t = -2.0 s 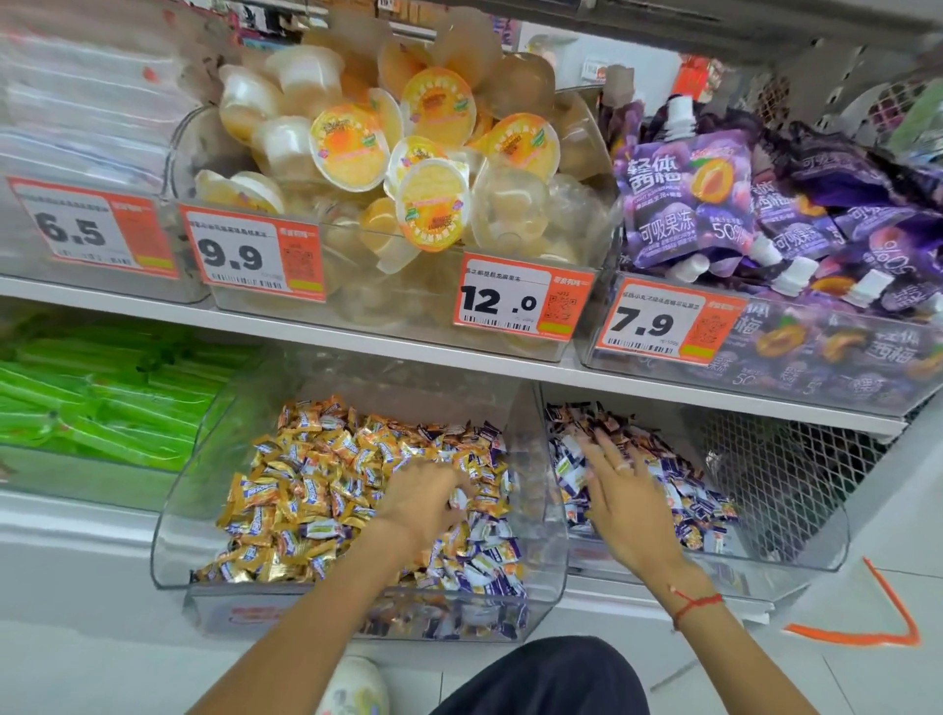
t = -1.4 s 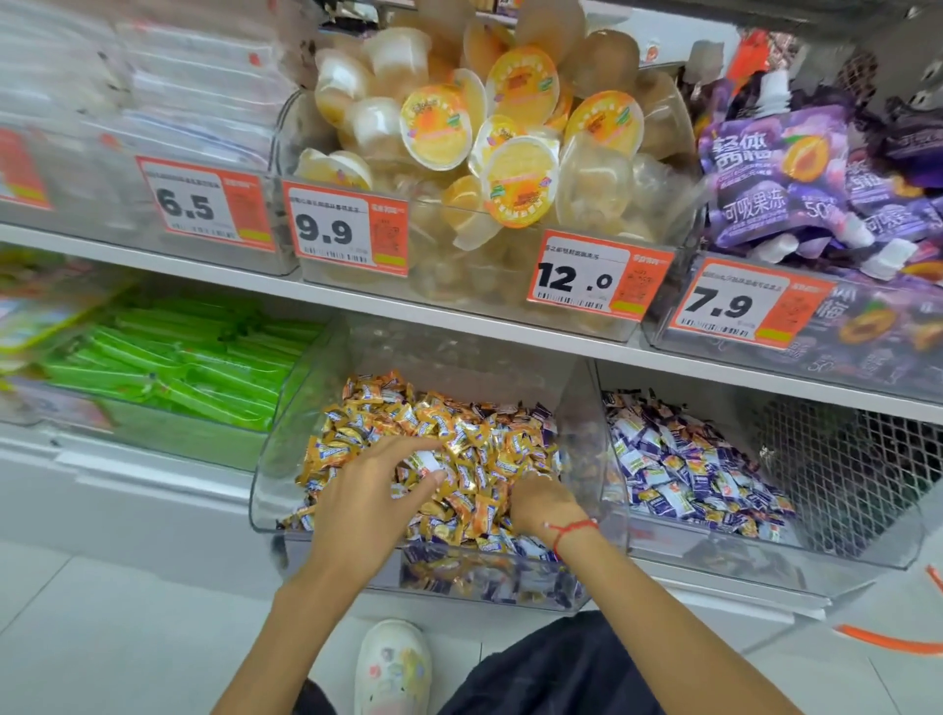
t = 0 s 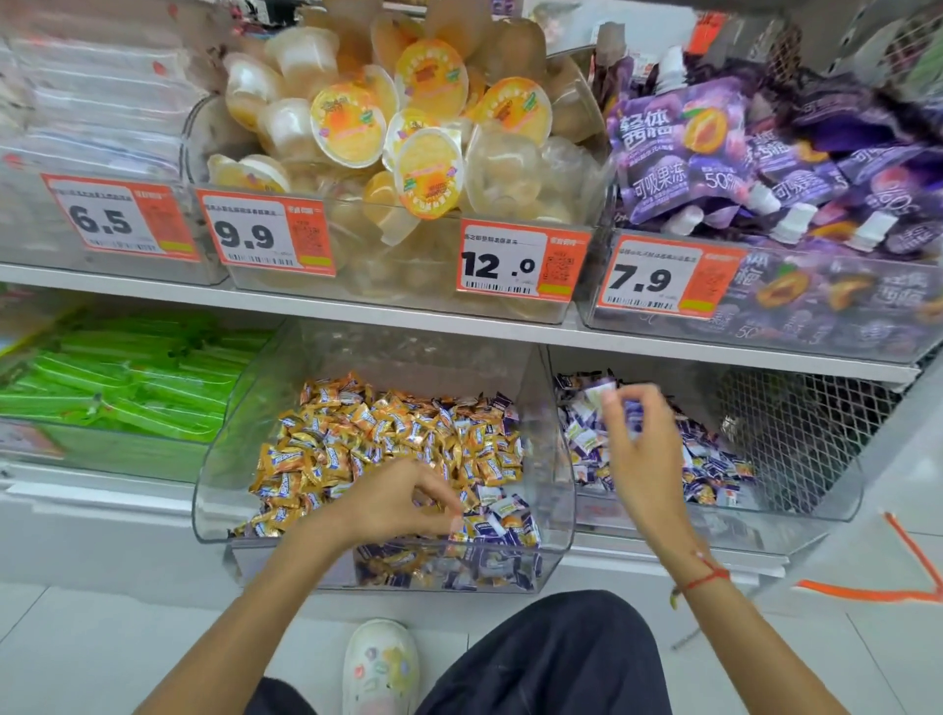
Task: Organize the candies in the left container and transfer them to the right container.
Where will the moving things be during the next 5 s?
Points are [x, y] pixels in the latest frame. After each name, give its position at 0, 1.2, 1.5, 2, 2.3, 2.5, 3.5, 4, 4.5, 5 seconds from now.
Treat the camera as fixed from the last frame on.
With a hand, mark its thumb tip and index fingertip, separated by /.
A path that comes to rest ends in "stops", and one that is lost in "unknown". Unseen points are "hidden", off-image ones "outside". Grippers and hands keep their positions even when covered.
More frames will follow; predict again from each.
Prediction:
purple and white wrapped candy: hidden hidden hidden hidden [432, 428] [382, 449] [385, 438] hidden hidden hidden
purple and white wrapped candy: hidden hidden hidden hidden hidden hidden hidden [458, 503] [473, 464] [510, 415]
left hand: [465, 521]/[470, 510] [501, 553]/[523, 510] [477, 454]/[475, 425] [477, 480]/[482, 453] [440, 440]/[448, 417] [384, 448]/[400, 435] [393, 447]/[391, 424] [463, 501]/[472, 487] [482, 472]/[462, 479] [511, 457]/[499, 385]
right hand: [608, 388]/[604, 398] [559, 429]/[554, 402] [550, 450]/[537, 406] [549, 447]/[556, 405] [548, 449]/[555, 407] [542, 452]/[527, 410] [469, 456]/[473, 431] [609, 396]/[624, 396] [549, 431]/[541, 412] [512, 410]/[523, 390]

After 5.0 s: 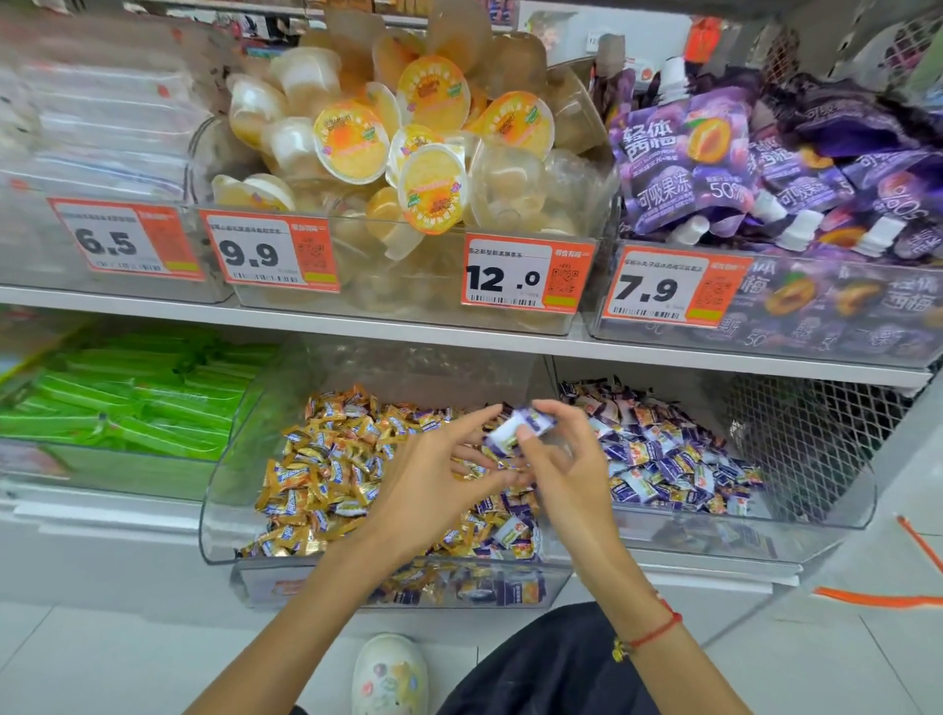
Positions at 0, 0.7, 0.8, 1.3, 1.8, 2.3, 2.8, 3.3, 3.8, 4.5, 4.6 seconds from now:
purple and white wrapped candy: hidden [483, 484] [484, 467] [577, 437] hidden hidden hidden hidden hidden hidden hidden
purple and white wrapped candy: hidden hidden hidden hidden [509, 466] [554, 458] [583, 462] [544, 442] hidden hidden hidden
purple and white wrapped candy: hidden hidden hidden hidden hidden hidden [507, 496] [515, 430] hidden hidden hidden
purple and white wrapped candy: hidden hidden hidden hidden hidden hidden hidden hidden [484, 541] [480, 476] [495, 481]
left hand: [519, 473]/[505, 398] [501, 491]/[497, 464] [504, 473]/[493, 439] [518, 481]/[509, 438] [514, 481]/[502, 467] [501, 498]/[516, 477] [521, 507]/[512, 490] [446, 498]/[426, 431] [485, 566]/[502, 541] [451, 495]/[454, 479] [420, 499]/[424, 486]
right hand: [519, 425]/[529, 404] [605, 445]/[612, 411] [553, 451]/[552, 436] [568, 433]/[563, 418] [540, 438]/[543, 449] [523, 458]/[503, 452] [550, 462]/[553, 476] [500, 420]/[512, 430] [585, 441]/[596, 411] [479, 461]/[462, 461] [502, 468]/[481, 474]

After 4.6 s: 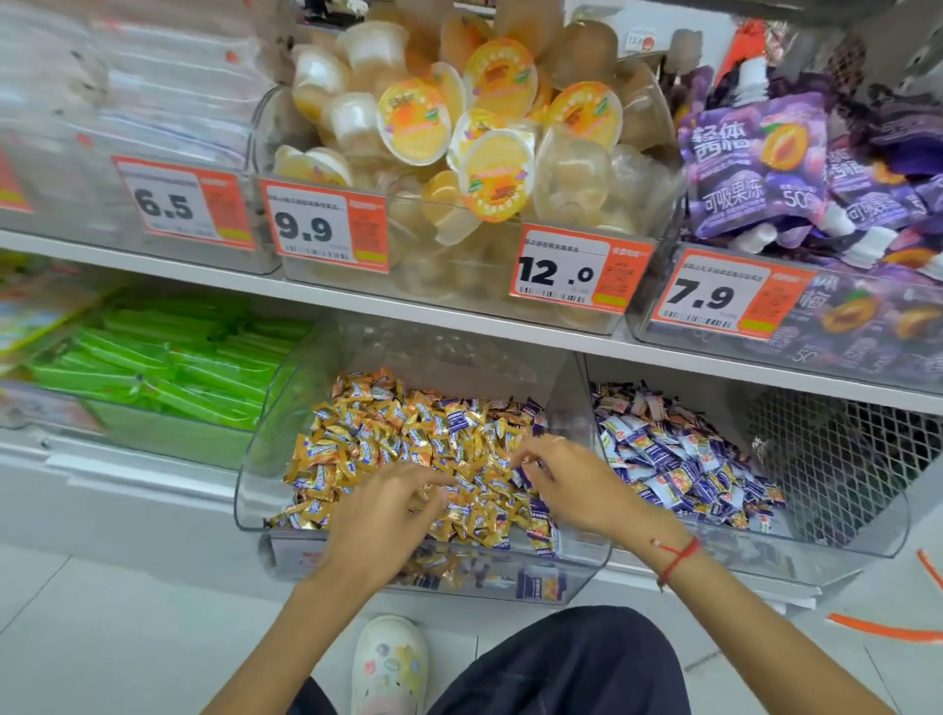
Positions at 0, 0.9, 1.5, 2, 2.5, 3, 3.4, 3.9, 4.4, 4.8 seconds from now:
purple and white wrapped candy: [523, 475] [504, 424] [531, 438] [637, 465] hidden hidden hidden hidden hidden hidden
purple and white wrapped candy: hidden hidden hidden hidden [536, 504] [533, 428] [620, 422] hidden hidden hidden
purple and white wrapped candy: hidden hidden hidden hidden hidden hidden hidden hidden [434, 471] [444, 443]
left hand: [449, 486]/[453, 473] [455, 453]/[452, 417] [531, 453]/[533, 414] [546, 570]/[552, 548] [544, 517]/[539, 483] [537, 437]/[527, 409] [560, 466]/[559, 426] [492, 514]/[497, 489] [433, 483]/[432, 453] [447, 460]/[439, 431]
right hand: [532, 463]/[509, 467] [505, 438]/[503, 402] [528, 413]/[510, 414] [638, 456]/[620, 442] [643, 424]/[653, 399] [598, 396]/[603, 367] [626, 412]/[633, 394] [627, 439]/[625, 409] [539, 493]/[530, 478] [480, 460]/[469, 440]

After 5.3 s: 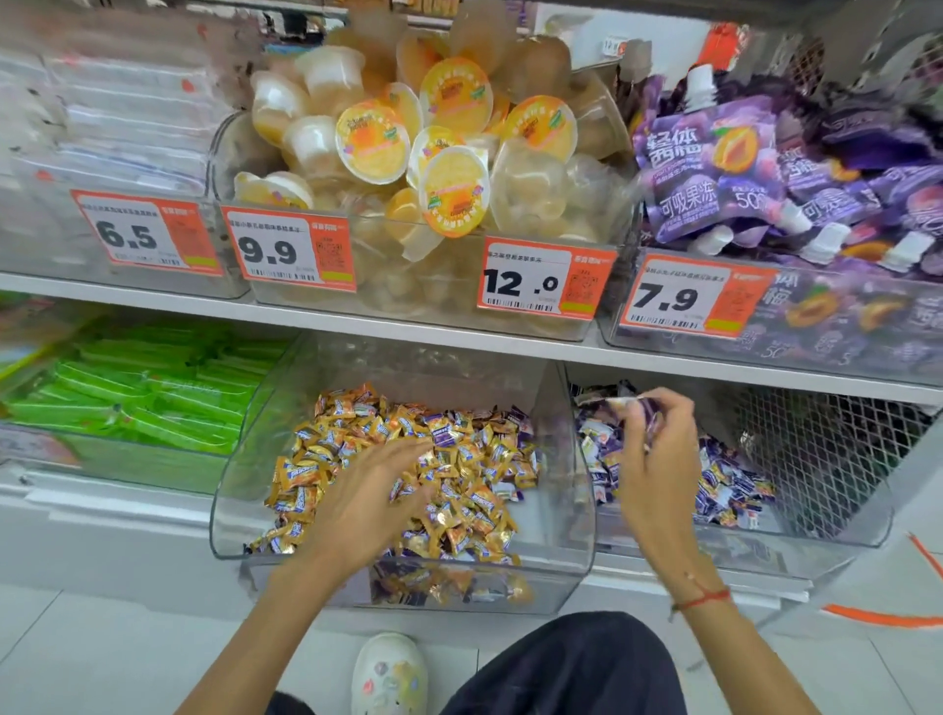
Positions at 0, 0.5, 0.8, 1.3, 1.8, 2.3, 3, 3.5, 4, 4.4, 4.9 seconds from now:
purple and white wrapped candy: hidden hidden hidden hidden hidden [481, 453] [457, 436] [497, 426] [485, 462] hidden hidden
purple and white wrapped candy: hidden hidden hidden hidden hidden hidden [372, 449] [428, 447] [443, 468] hidden hidden
left hand: [435, 482]/[433, 433] [403, 490]/[393, 469] [409, 483]/[405, 453] [373, 471]/[376, 434] [448, 480]/[453, 458] [454, 510]/[460, 486] [382, 447]/[380, 430] [433, 440]/[436, 423] [440, 469]/[461, 445] [452, 465]/[461, 452] [389, 461]/[394, 433]
right hand: [634, 396]/[638, 395] [584, 412]/[569, 405] [472, 411]/[504, 412] [409, 487]/[398, 453] [497, 462]/[471, 450] [474, 452]/[480, 442] [459, 446]/[449, 424] [500, 427]/[498, 431] [479, 461]/[492, 457] [601, 419]/[626, 415] [598, 423]/[593, 387]

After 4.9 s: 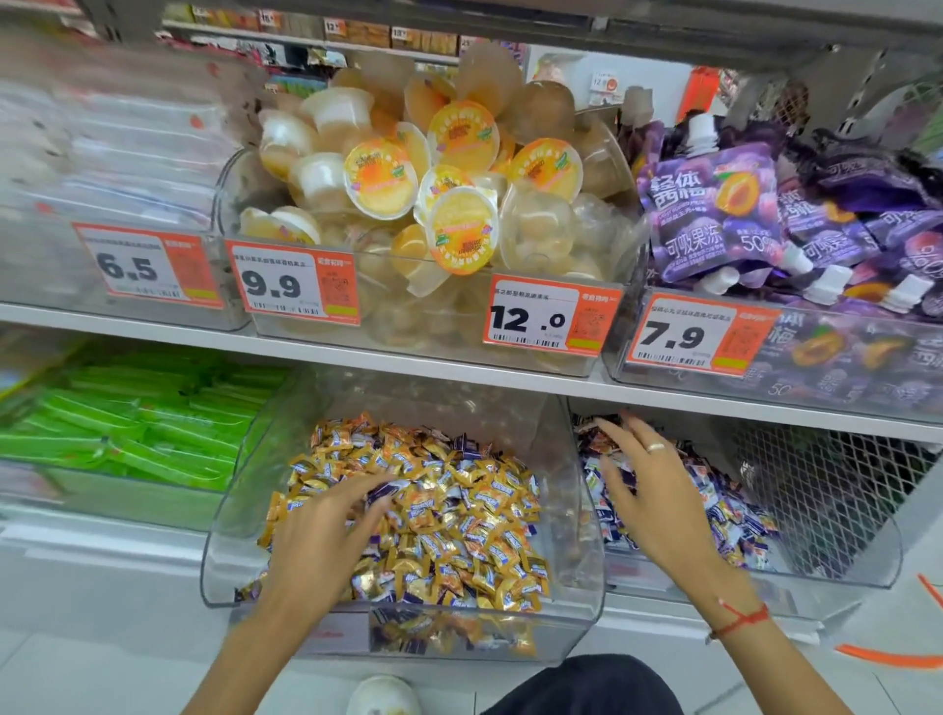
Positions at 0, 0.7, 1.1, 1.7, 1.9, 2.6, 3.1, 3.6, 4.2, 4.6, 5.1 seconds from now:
purple and white wrapped candy: [383, 491] [348, 496] [347, 501] [347, 502] [349, 500] [349, 501] [492, 476] hidden hidden hidden hidden
left hand: [392, 499]/[397, 469] [358, 492]/[359, 467] [360, 495]/[361, 467] [358, 494]/[359, 466] [358, 494]/[359, 466] [358, 496]/[359, 471] [499, 482]/[506, 459] [658, 494]/[657, 436] [382, 527]/[380, 520] [377, 509]/[384, 497] [440, 501]/[428, 488]
right hand: [604, 459]/[599, 422] [434, 470]/[424, 446] [494, 532]/[447, 518] [420, 469]/[434, 465] [423, 468]/[441, 474] [436, 472]/[455, 483] [637, 455]/[657, 448] [690, 514]/[687, 484] [449, 436]/[456, 424] [412, 503]/[395, 467] [487, 505]/[451, 492]

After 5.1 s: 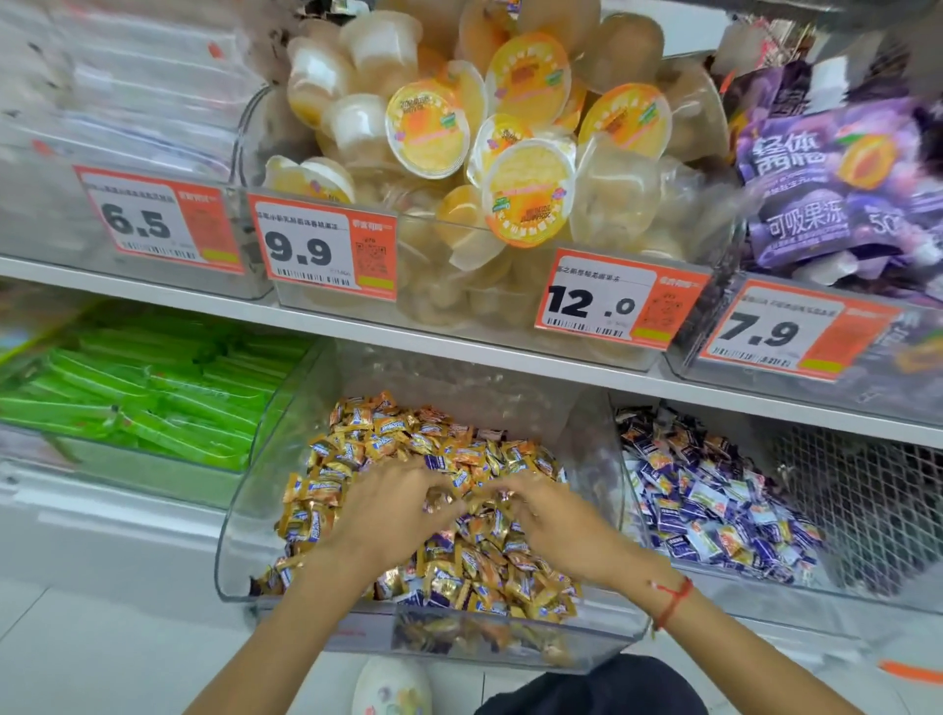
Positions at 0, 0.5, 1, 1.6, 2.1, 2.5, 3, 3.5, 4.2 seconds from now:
purple and white wrapped candy: hidden [388, 503] [375, 498] [377, 492] [389, 480] [504, 495] hidden hidden hidden
purple and white wrapped candy: hidden hidden hidden [482, 490] [478, 508] [552, 467] hidden hidden hidden
left hand: [468, 494]/[454, 479] [394, 502]/[384, 476] [382, 493]/[373, 468] [382, 491]/[373, 464] [394, 489]/[381, 459] [532, 505]/[535, 468] [462, 518]/[460, 484] [553, 510]/[559, 477] [574, 491]/[562, 455]
right hand: [517, 501]/[478, 484] [436, 469]/[448, 456] [495, 439]/[493, 432] [446, 501]/[455, 507] [455, 509]/[461, 505] [516, 462]/[513, 453] [633, 482]/[657, 442] [607, 476]/[615, 428] [612, 484]/[617, 429]

